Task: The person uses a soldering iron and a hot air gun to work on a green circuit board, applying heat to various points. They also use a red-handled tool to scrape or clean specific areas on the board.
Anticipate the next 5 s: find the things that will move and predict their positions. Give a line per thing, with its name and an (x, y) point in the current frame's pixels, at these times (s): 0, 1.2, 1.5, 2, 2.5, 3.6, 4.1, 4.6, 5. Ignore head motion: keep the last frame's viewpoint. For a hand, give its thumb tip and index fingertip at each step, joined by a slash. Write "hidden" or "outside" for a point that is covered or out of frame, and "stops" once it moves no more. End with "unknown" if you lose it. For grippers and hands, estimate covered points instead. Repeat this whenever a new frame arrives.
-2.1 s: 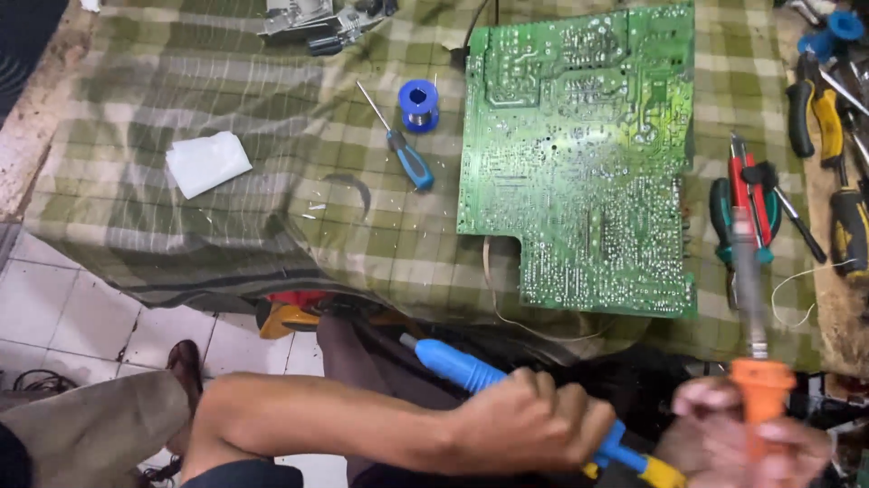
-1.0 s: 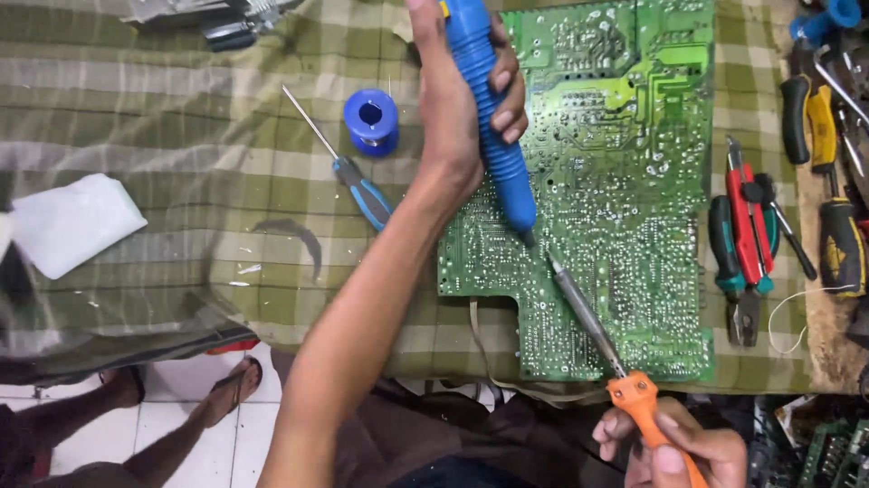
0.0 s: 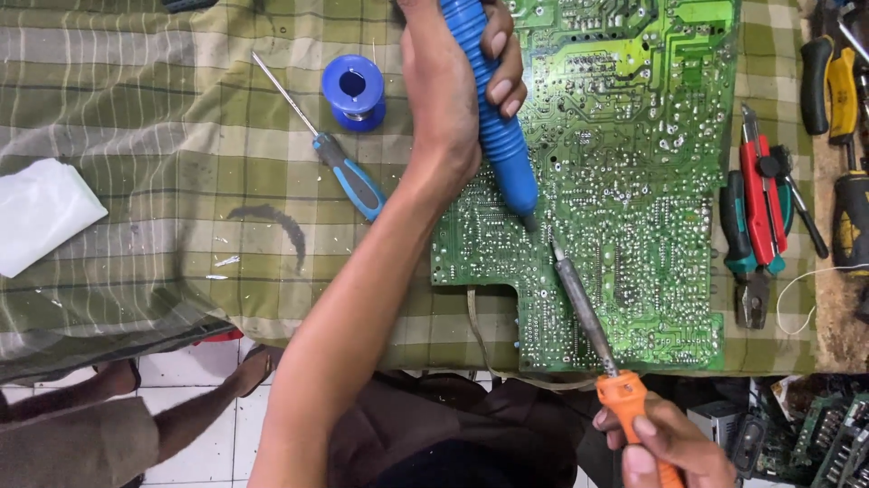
blue desoldering pump: (475, 47) (455, 50) (459, 60) (456, 69) (382, 44) outside outside (798, 348) (479, 9)
orange-handled soldering iron: (619, 390) (652, 377) (650, 377) (645, 380) (701, 414) outside outside outside (646, 393)
left hand: outside/(491, 45) outside/(488, 23) (380, 15)/(487, 31) (376, 36)/(490, 67) outside/(410, 15) outside outside outside/(659, 386) outside
right hand: (637, 427)/(604, 423) (694, 428)/(694, 414) (689, 429)/(693, 416) (687, 431)/(688, 418) (734, 480)/(748, 462) outside outside outside (674, 447)/(658, 433)

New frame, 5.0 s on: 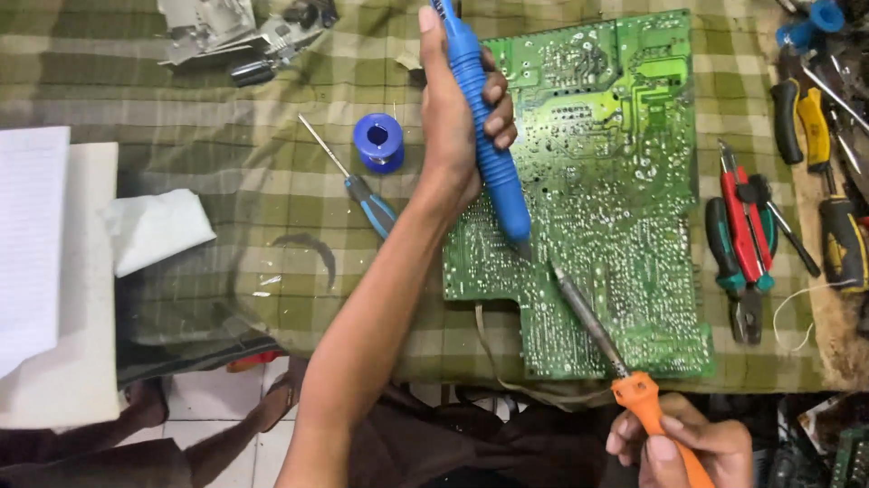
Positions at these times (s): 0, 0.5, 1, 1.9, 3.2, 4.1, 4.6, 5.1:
blue desoldering pump: (471, 81) (475, 93) (477, 103) (469, 110) (458, 102) (465, 114) (438, 104) outside
orange-handled soldering iron: (634, 390) (631, 368) (615, 378) (612, 370) (617, 375) (621, 381) (728, 433) (772, 487)
left hand: (429, 25)/(491, 67) (438, 44)/(491, 71) (439, 50)/(486, 73) (423, 62)/(479, 79) (411, 79)/(478, 91) (415, 97)/(487, 115) (390, 72)/(457, 85) outside
right hand: (659, 437)/(647, 428) (661, 409)/(669, 405) (629, 423)/(621, 404) (621, 407)/(637, 419) (625, 412)/(645, 434) (627, 427)/(651, 440) outside/(740, 470) outside

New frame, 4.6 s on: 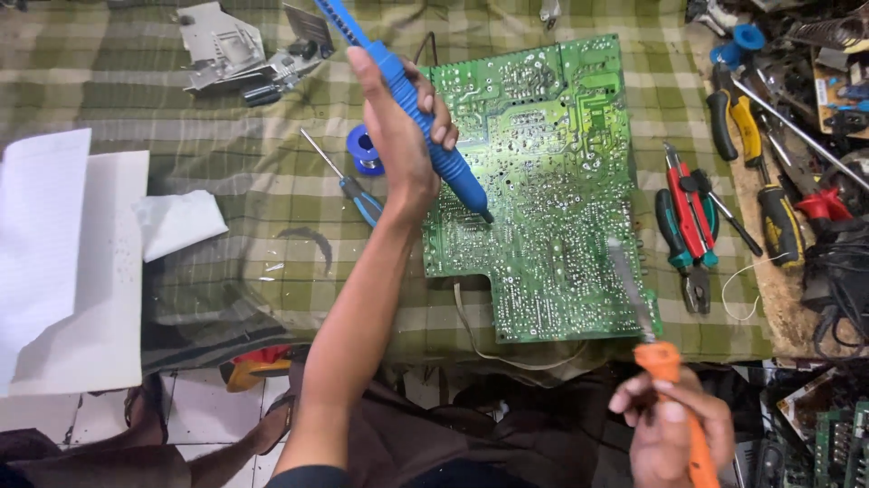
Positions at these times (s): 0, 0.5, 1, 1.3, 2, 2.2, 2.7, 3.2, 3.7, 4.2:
blue desoldering pump: (405, 92) (591, 454) outside (524, 479) (426, 106) (405, 111) (406, 104) (400, 114) (396, 125) (377, 115)
orange-handled soldering iron: (657, 358) (696, 410) (739, 466) (683, 421) (602, 380) (563, 331) (554, 320) (539, 315) (526, 320) (798, 324)
left hand: (368, 67)/(420, 81) (561, 412)/(549, 422) outside (584, 487)/outside (379, 62)/(447, 91) (357, 76)/(421, 94) (366, 80)/(423, 91) (353, 98)/(422, 105) (353, 118)/(418, 124) (333, 84)/(390, 101)
right hand: (675, 406)/(669, 388) (838, 438)/(844, 418) outside outside/(708, 463) (642, 423)/(645, 399) (604, 384)/(606, 371) (595, 372)/(596, 364) (573, 369)/(572, 362) (555, 376)/(559, 373) (831, 381)/(835, 351)

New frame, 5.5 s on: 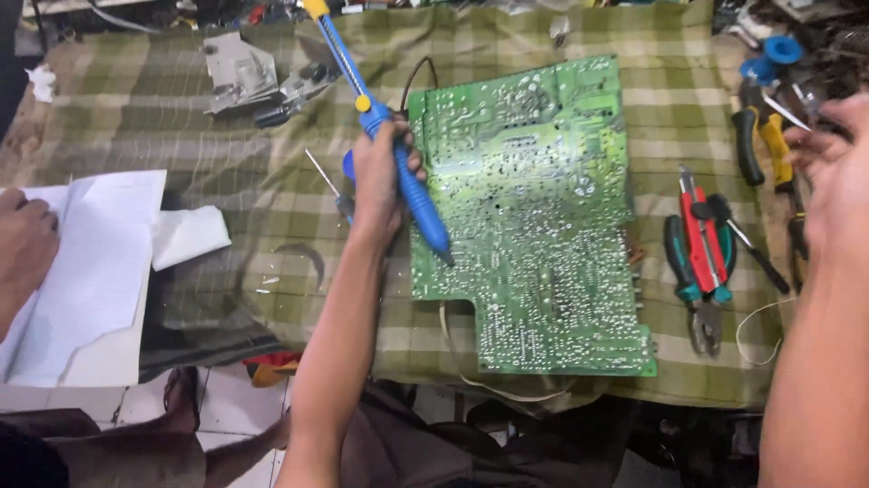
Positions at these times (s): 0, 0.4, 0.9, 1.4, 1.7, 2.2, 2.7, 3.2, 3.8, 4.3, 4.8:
blue desoldering pump: (382, 131) (375, 140) (396, 143) (396, 135) (407, 127) (407, 132) (408, 136) stops
red utility knife: (699, 237) (699, 237) (715, 232) (568, 185) (591, 208) (587, 231) (598, 232) (588, 233) (587, 236) (591, 241) (606, 242)
left hand: (406, 123)/(402, 128) (369, 108)/(383, 120) (407, 122)/(394, 126) (410, 120)/(400, 119) (420, 119)/(408, 117) (422, 122)/(409, 116) (424, 125)/(406, 107) (426, 127)/(410, 113) (426, 127)/(417, 117) (423, 129)/(416, 123) (426, 131)/(420, 129)
right hand: (836, 129)/(833, 115) (699, 232)/(728, 222) (700, 246)/(722, 230) (533, 200)/(523, 177) (516, 232)/(528, 204) (516, 236)/(522, 211) (532, 251)/(532, 212) (521, 243)/(535, 216) (528, 276)/(528, 219) (523, 247)/(531, 219) (542, 253)/(549, 219)

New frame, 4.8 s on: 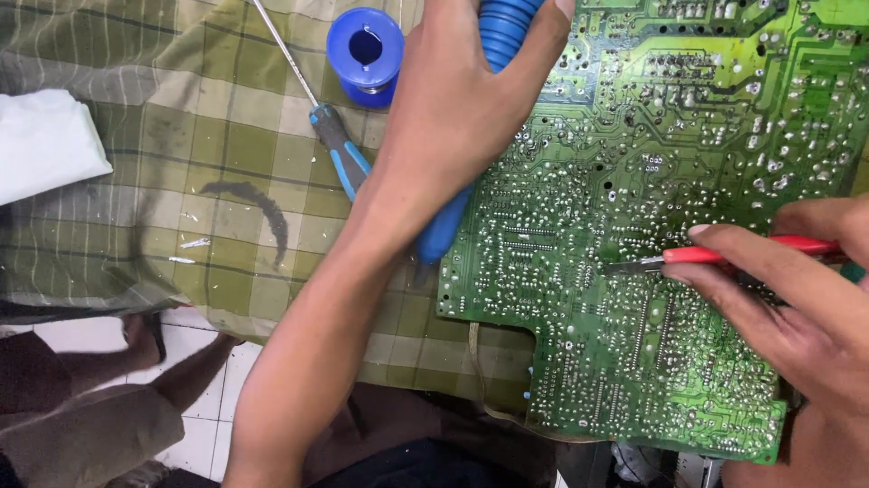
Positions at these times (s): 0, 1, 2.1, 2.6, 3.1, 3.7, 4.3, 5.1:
red utility knife: (744, 251) (731, 259) (740, 262) (734, 266) (741, 266) stops
left hand: (561, 6)/outside (564, 3)/outside (563, 3)/outside (564, 5)/(514, 0) (559, 2)/outside (559, 3)/outside outside (558, 4)/outside
right hand: (676, 278)/(708, 224) (657, 277)/(692, 231) (660, 399)/(693, 242) (660, 310)/(685, 243) (667, 286)/(695, 238) (659, 278)/(694, 240) (656, 274)/(685, 244) (665, 468)/(665, 252)

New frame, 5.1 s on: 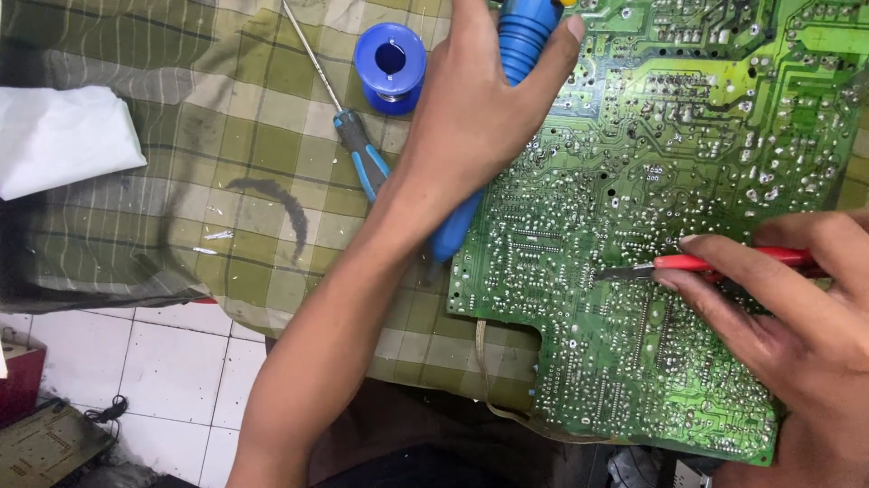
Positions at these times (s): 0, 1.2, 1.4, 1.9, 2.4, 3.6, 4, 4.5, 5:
left hand: (575, 28)/(534, 9) (580, 28)/outside (579, 29)/outside (577, 31)/(540, 2) (577, 33)/(555, 22) (577, 28)/(553, 8) (578, 29)/(537, 17) stops
right hand: (664, 454)/(665, 253) (661, 308)/(693, 252) (659, 325)/(694, 251) (675, 326)/(695, 251) (668, 278)/(698, 236) (676, 331)/(699, 243) (695, 415)/(692, 252) (683, 274)/(714, 235) (664, 436)/(688, 241)

